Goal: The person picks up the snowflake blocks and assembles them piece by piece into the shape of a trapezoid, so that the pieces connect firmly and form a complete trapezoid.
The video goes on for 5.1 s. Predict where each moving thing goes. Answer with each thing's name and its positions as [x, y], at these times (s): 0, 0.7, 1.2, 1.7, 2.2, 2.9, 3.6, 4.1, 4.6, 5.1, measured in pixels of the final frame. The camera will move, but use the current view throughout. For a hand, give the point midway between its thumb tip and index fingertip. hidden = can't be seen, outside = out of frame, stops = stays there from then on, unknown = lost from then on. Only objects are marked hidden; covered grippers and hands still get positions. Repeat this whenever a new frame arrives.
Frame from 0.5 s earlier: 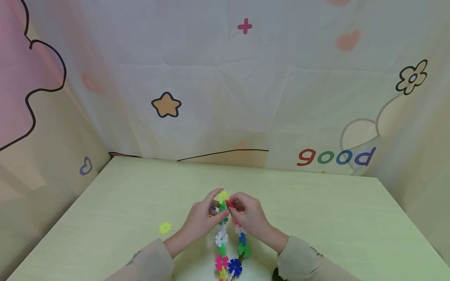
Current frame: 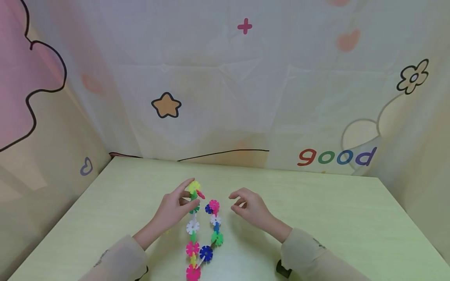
multicolored snowflake block assembly: [202, 233] [182, 224] [183, 225] [187, 228] [188, 229] [200, 236] [217, 239] [220, 241] [221, 240] [223, 241]
pink snowflake block: [201, 194] [178, 188] [180, 188] [186, 191] [188, 192] [203, 198] [221, 202] stops
blue snowflake block: [210, 209] [210, 208] [228, 213] [235, 217] [238, 217] [240, 211] [231, 208] stops
left hand: [202, 186] [180, 179] [182, 180] [189, 183] [190, 183] [205, 190] [221, 192] stops
right hand: [232, 199] [215, 212] [230, 211] [235, 210] [237, 213] [241, 205] [233, 202] stops

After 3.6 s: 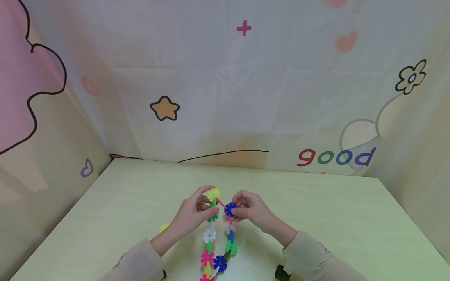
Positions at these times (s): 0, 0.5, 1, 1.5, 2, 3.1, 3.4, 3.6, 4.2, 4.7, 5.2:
multicolored snowflake block assembly: [217, 240] [220, 241] [221, 241] [223, 242] [222, 239] [178, 194] [171, 192] [171, 193] stops
pink snowflake block: [221, 203] [222, 203] [221, 204] [221, 205] [219, 201] [166, 165] [158, 165] stops
blue snowflake block: [231, 209] [229, 209] [229, 209] [228, 208] [228, 205] [174, 167] [165, 166] [164, 166] [164, 168] stops
yellow snowflake block: [164, 228] [164, 228] [164, 228] [164, 228] [164, 228] [164, 228] [164, 228] [165, 231] [189, 239] [214, 240] [213, 239]
left hand: [221, 193] [222, 192] [223, 190] [223, 191] [224, 191] [173, 159] [164, 159] [161, 159] [162, 160] stops
right hand: [233, 202] [232, 202] [232, 202] [232, 202] [231, 199] [195, 221] [178, 238] [173, 241] [193, 243] [216, 233] [214, 235]

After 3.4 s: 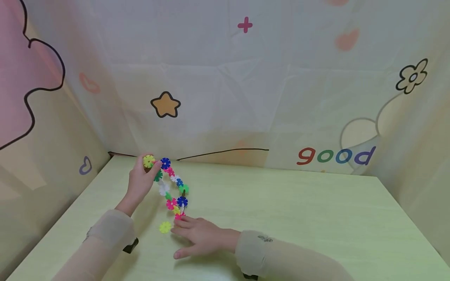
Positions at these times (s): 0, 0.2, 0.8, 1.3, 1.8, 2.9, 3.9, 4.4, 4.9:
multicolored snowflake block assembly: [171, 189] [171, 190] [170, 191] [171, 192] [172, 193] [200, 217] [214, 223] [216, 218] [217, 216]
pink snowflake block: [157, 162] [155, 163] [156, 164] [158, 164] [158, 165] [199, 184] [220, 196] stops
blue snowflake block: [165, 163] [164, 164] [164, 165] [166, 166] [166, 167] [206, 188] [228, 200] stops
yellow snowflake block: [165, 228] [165, 228] [188, 236] [213, 237] [213, 236] [237, 214] [237, 206] stops
left hand: [164, 156] [162, 156] [162, 157] [164, 158] [165, 158] [206, 176] [226, 191] stops
right hand: [178, 235] [173, 238] [192, 240] [215, 231] [214, 232] [236, 207] [237, 197] stops

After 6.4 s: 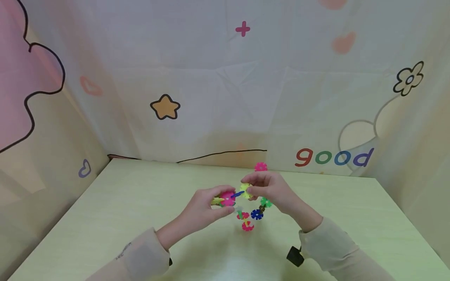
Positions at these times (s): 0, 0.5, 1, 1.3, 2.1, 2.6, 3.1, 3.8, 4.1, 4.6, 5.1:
multicolored snowflake block assembly: [247, 204] [238, 214] [237, 226] [235, 233] [233, 232] [234, 231] [235, 232] [238, 240] [238, 240] [241, 245] [245, 245]
pink snowflake block: [227, 199] [215, 219] [212, 227] [213, 245] [214, 246] [215, 246] [213, 245] stops
blue snowflake block: [238, 194] [222, 213] [217, 223] [218, 231] [217, 234] [217, 234] [216, 235] [215, 239] [215, 239] [215, 241] [217, 238]
yellow snowflake block: [246, 190] [231, 208] [224, 218] [222, 225] [218, 224] [218, 224] [217, 224] [219, 228] [219, 229] [221, 230] [222, 229]
left hand: [237, 196] [229, 213] [227, 220] [226, 224] [224, 222] [223, 223] [221, 223] [223, 227] [223, 228] [224, 229] [226, 226]
right hand: [244, 184] [230, 200] [224, 208] [221, 213] [223, 204] [226, 200] [231, 206] [231, 211] [224, 212] [228, 214] [230, 208]

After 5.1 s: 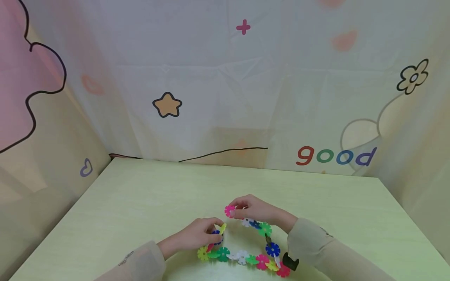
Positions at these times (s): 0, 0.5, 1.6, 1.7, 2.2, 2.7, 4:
multicolored snowflake block assembly: [245, 245] [244, 247] [241, 250] [240, 250] [237, 249] [235, 249] [239, 250]
pink snowflake block: [210, 247] [210, 246] [207, 249] [206, 247] [204, 239] [203, 237] [205, 242]
right hand: [231, 208] [230, 211] [231, 214] [231, 215] [231, 213] [232, 213] [231, 217]

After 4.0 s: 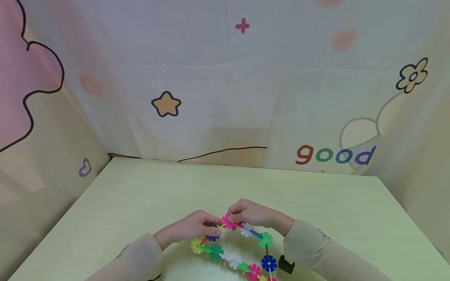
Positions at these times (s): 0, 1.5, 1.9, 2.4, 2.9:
multicolored snowflake block assembly: [238, 250] [233, 233] [242, 216] [250, 201] [253, 200]
pink snowflake block: [205, 241] [199, 231] [213, 219] hidden hidden
blue snowflake block: [213, 236] [207, 225] [218, 212] [228, 200] [231, 198]
yellow snowflake block: [221, 227] [211, 215] [223, 203] [228, 196] [233, 189]
left hand: [226, 224] [220, 208] [229, 196] [235, 184] [238, 183]
right hand: [230, 216] [254, 214] [262, 199] [269, 186] [270, 184]

